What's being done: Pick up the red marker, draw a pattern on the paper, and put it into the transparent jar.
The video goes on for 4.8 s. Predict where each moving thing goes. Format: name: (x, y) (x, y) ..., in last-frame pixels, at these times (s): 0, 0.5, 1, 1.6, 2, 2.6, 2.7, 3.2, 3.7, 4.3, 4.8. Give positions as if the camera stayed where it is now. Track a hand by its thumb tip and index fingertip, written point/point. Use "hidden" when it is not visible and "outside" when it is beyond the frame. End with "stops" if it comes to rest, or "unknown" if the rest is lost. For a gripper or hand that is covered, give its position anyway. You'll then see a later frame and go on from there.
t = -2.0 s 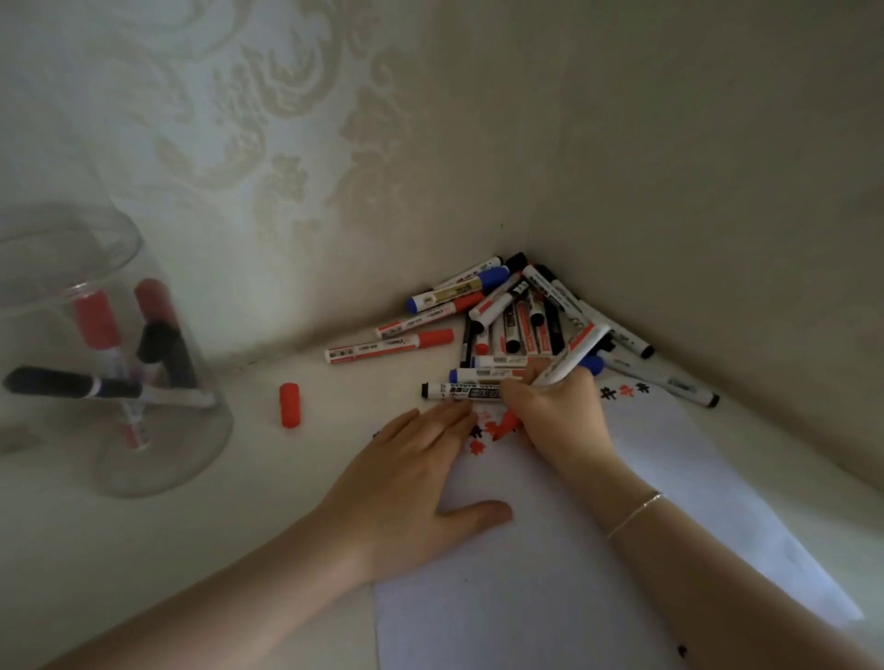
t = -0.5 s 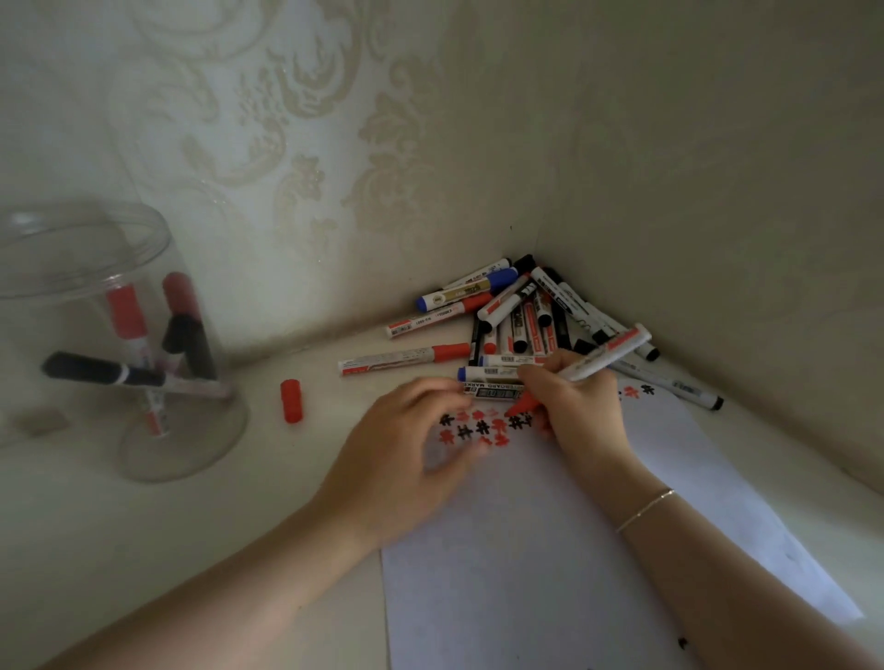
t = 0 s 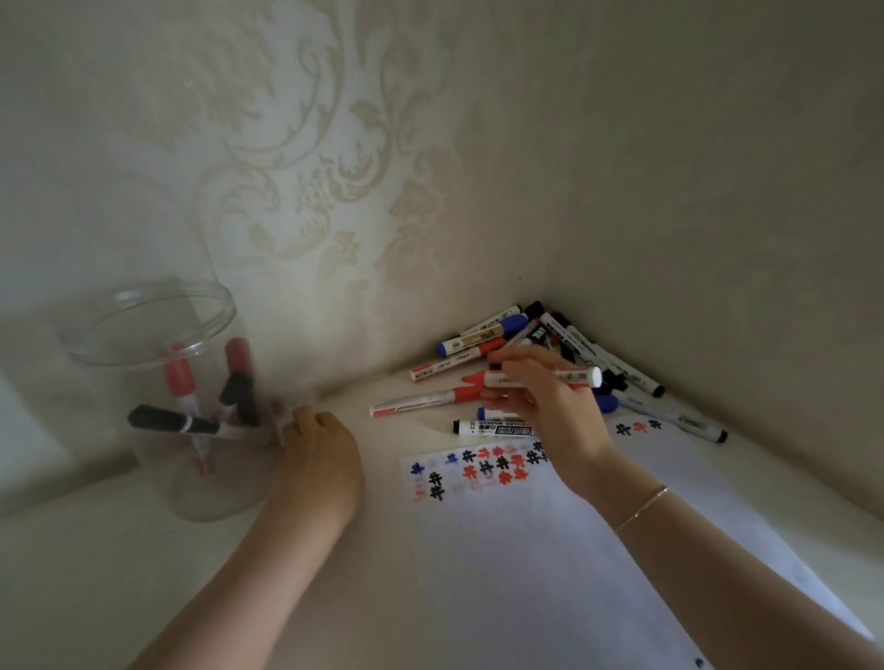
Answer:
red marker: (533, 377) (505, 371) (478, 390) (398, 369) (66, 158) (210, 377) (223, 378) (208, 399) stops
red marker cap: (372, 423) (409, 407) (392, 417) (323, 394) outside (130, 290) (149, 308) (216, 371) stops
red marker: (425, 401) (425, 401) (425, 401) (425, 401) (389, 409) (354, 316) (353, 318) (432, 285) (498, 342) (606, 377) (596, 411)
red marker cap: (467, 394) (467, 394) (467, 394) (467, 394) (419, 385) (321, 366) (313, 371) (378, 344) hidden hidden hidden
left hand: (332, 473)/(327, 439) (424, 422)/(423, 396) (434, 397)/(449, 405) (363, 358)/(349, 407) (43, 94)/outside (195, 367)/(203, 360) (194, 363)/(194, 364) (420, 345)/(416, 369) (477, 371)/(460, 416) (527, 484)/(505, 442) (508, 459)/(493, 443)
right hand: (502, 366)/(489, 363) (489, 345)/(486, 365) (438, 376)/(439, 402) (429, 298)/(457, 334) (373, 354)/(377, 348) (356, 273)/(367, 265) (355, 276)/(368, 265) (419, 250)/(436, 254) (435, 352)/(444, 377) (529, 391)/(549, 402) (545, 421)/(560, 434)

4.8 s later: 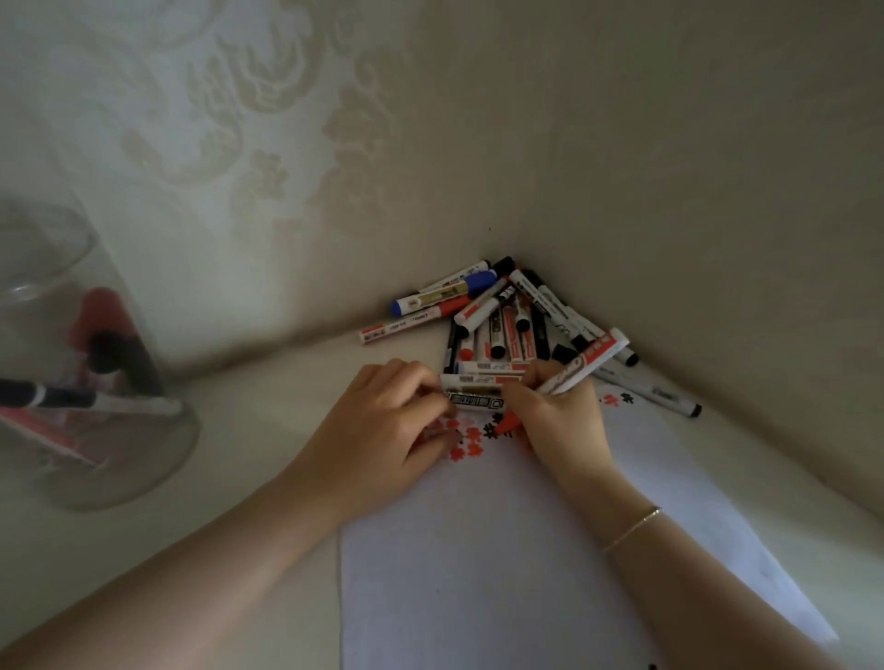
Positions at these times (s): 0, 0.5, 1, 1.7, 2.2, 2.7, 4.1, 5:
red marker: (566, 380) (555, 383) (548, 383) (558, 380) (578, 375) (584, 382) (482, 393) outside
red marker cap: hidden hidden hidden hidden hidden (401, 429) (411, 399) hidden
left hand: (464, 434)/(449, 415) (493, 485)/(499, 402) (495, 488)/(499, 404) (496, 488)/(500, 406) (493, 490)/(502, 406) (432, 437)/(422, 423) (450, 386)/(446, 395) unknown
right hand: (509, 391)/(525, 406) (500, 391)/(506, 410) (501, 395)/(503, 414) (507, 391)/(516, 412) (518, 384)/(531, 395) (504, 365)/(515, 383) (497, 352)/(506, 388) (154, 89)/(138, 99)

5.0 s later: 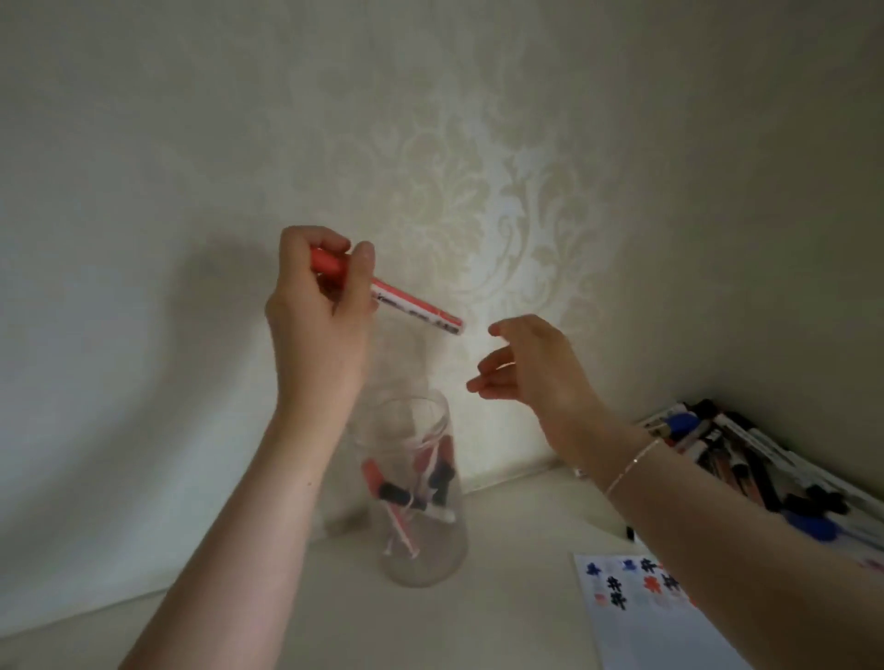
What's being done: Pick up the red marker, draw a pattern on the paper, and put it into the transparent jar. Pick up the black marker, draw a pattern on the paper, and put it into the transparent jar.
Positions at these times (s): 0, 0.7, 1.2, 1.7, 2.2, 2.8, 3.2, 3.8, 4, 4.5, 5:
red marker: (387, 293) (490, 461) (518, 474) stops
red marker cap: (330, 264) (451, 377) (507, 430) stops
black marker with white barrel: (721, 536) (721, 536) (721, 536) (741, 539) (803, 455) (859, 469) (859, 517) (796, 524) (801, 527) (798, 527) (792, 524)
black marker cap: hidden (784, 567) (753, 538) (725, 512) (699, 488) (644, 490) (616, 492) stops
transparent jar: (412, 489) (505, 469) (551, 457) stops
left hand: (364, 239)/(348, 248) (515, 425)/(522, 440) (535, 381)/(540, 390) (691, 446)/(692, 429) (741, 474)/(760, 486) (642, 518)/(643, 456) (747, 628)/(741, 560) (747, 644)/(729, 551) stops
right hand: (495, 334)/(481, 336) (491, 500)/(519, 422) (616, 519)/(609, 472) (735, 545)/(731, 526) (691, 443)/(708, 468) (770, 444)/(767, 460) (734, 511)/(751, 523) (742, 539)/(753, 553) (741, 538)/(750, 549) (739, 538)/(750, 552) (748, 540)/(765, 561)

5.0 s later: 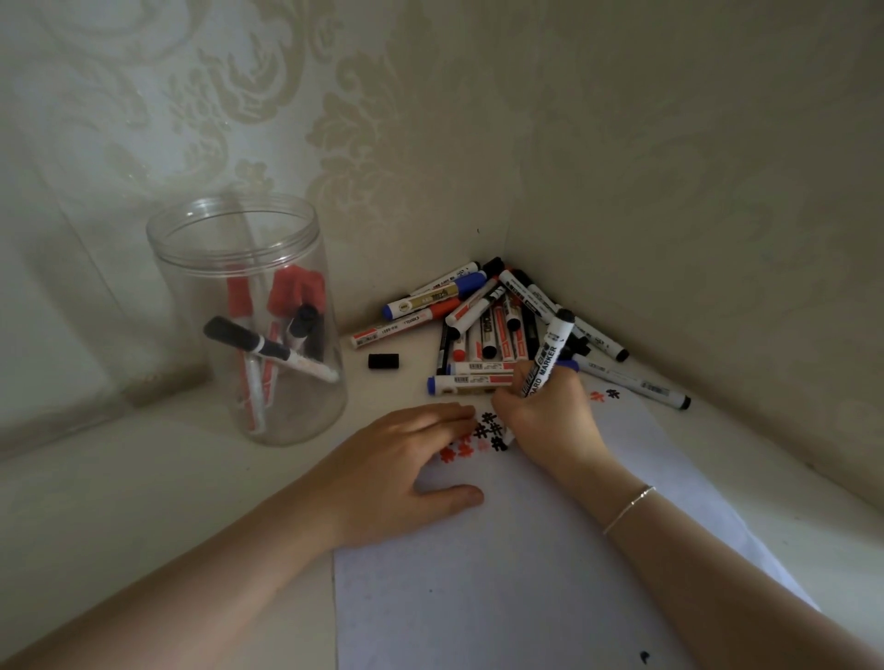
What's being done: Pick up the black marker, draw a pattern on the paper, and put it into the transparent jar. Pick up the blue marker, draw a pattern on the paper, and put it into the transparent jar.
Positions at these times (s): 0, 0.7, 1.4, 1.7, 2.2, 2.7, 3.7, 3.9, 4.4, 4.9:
black marker with white barrel: (540, 373) (568, 373) (559, 369) (549, 374) (507, 389) (332, 7) (299, 305) (297, 327) stops
black marker cap: (383, 362) (424, 363) (466, 365) (483, 391) (441, 398) outside (282, 264) (289, 287) stops
blue marker: (485, 385) (485, 385) (485, 385) (483, 385) (479, 384) (476, 384) (479, 231) (516, 236) (551, 299) (575, 342)
blue marker cap: hidden hidden hidden hidden hidden hidden (439, 263) (472, 259) (470, 349) (469, 406)
left hand: (488, 493)/(488, 408) (367, 423)/(374, 400) (468, 377)/(473, 350) (503, 403)/(502, 383) (474, 369)/(448, 430) outside (468, 196)/(448, 197) (501, 280)/(495, 300) (542, 319)/(532, 350) (487, 401)/(480, 396)
right hand: (508, 393)/(518, 409) (529, 347)/(512, 358) (536, 349)/(541, 358) (514, 358)/(517, 377) (539, 344)/(534, 378) (487, 352)/(484, 353) (502, 172)/(500, 197) (490, 217)/(511, 226) (495, 293)/(509, 319) (510, 352)/(530, 359)

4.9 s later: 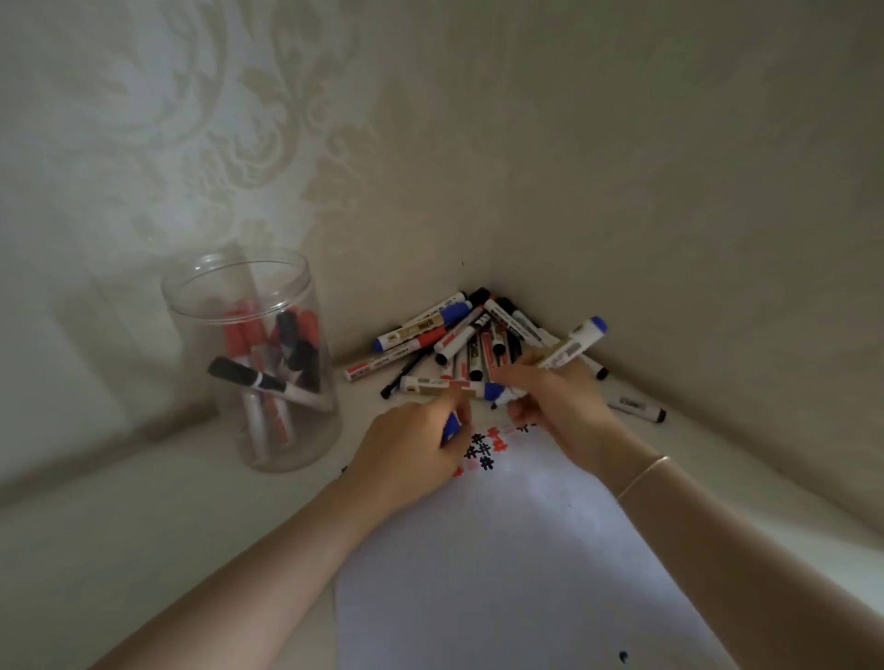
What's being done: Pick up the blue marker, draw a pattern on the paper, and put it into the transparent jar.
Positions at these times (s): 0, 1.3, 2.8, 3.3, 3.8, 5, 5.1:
blue marker: (550, 363) (534, 390) (514, 399) (494, 398) (380, 140) (202, 295) (208, 326)
blue marker cap: (450, 427) (450, 434) (464, 417) (442, 412) (266, 73) (191, 249) (202, 278)
left hand: (474, 422)/(468, 417) (457, 429)/(457, 417) (489, 419)/(489, 415) (472, 383)/(458, 426) (346, 74)/(308, 100) (236, 267)/(238, 270) (237, 300)/(245, 301)
right hand: (493, 375)/(510, 381) (493, 410)/(504, 416) (489, 383)/(491, 398) (520, 354)/(527, 400) (432, 146)/(439, 171) (376, 275)/(378, 260) (382, 280)/(381, 265)

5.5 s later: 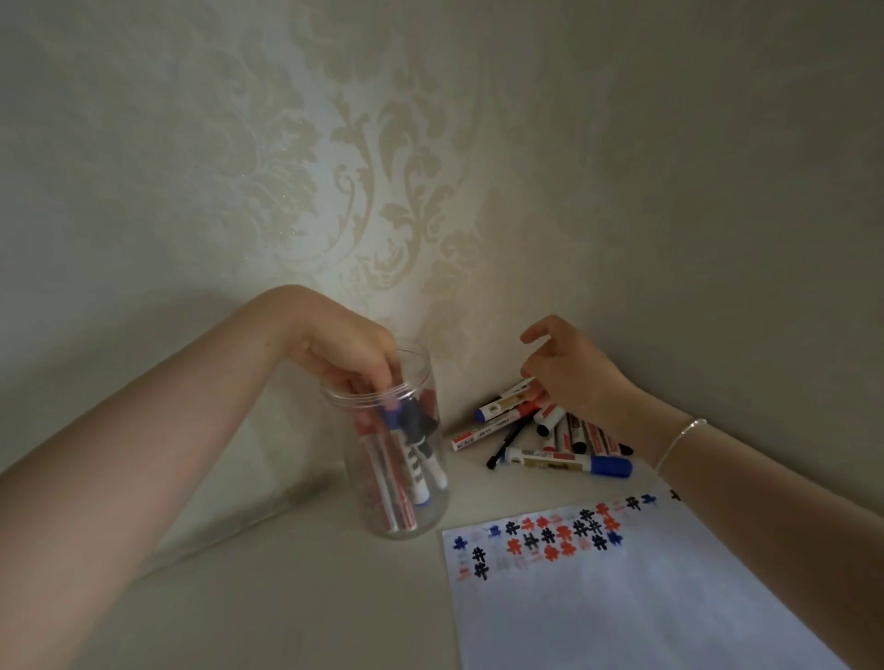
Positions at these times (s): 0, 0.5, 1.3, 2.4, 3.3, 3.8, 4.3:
blue marker: (407, 453) (427, 450) stops
blue marker cap: (394, 416) (414, 418) stops
slim black marker: (508, 439) (501, 446) (565, 359) (675, 466) (666, 465) (667, 467) (673, 458)
slim black marker cap: hidden hidden (535, 390) hidden hidden hidden (573, 478)
left hand: (387, 411)/(394, 416) (449, 401)/(401, 400) (561, 404)/(540, 368) (644, 570)/(609, 502) (639, 577)/(607, 505) (645, 578)/(613, 506) (581, 488)/(580, 480)
right hand: (531, 360)/(519, 340) (496, 447)/(483, 430) (582, 328)/(584, 332) (620, 465)/(639, 485) (627, 475)/(654, 488) (625, 475)/(644, 488) (649, 427)/(633, 444)

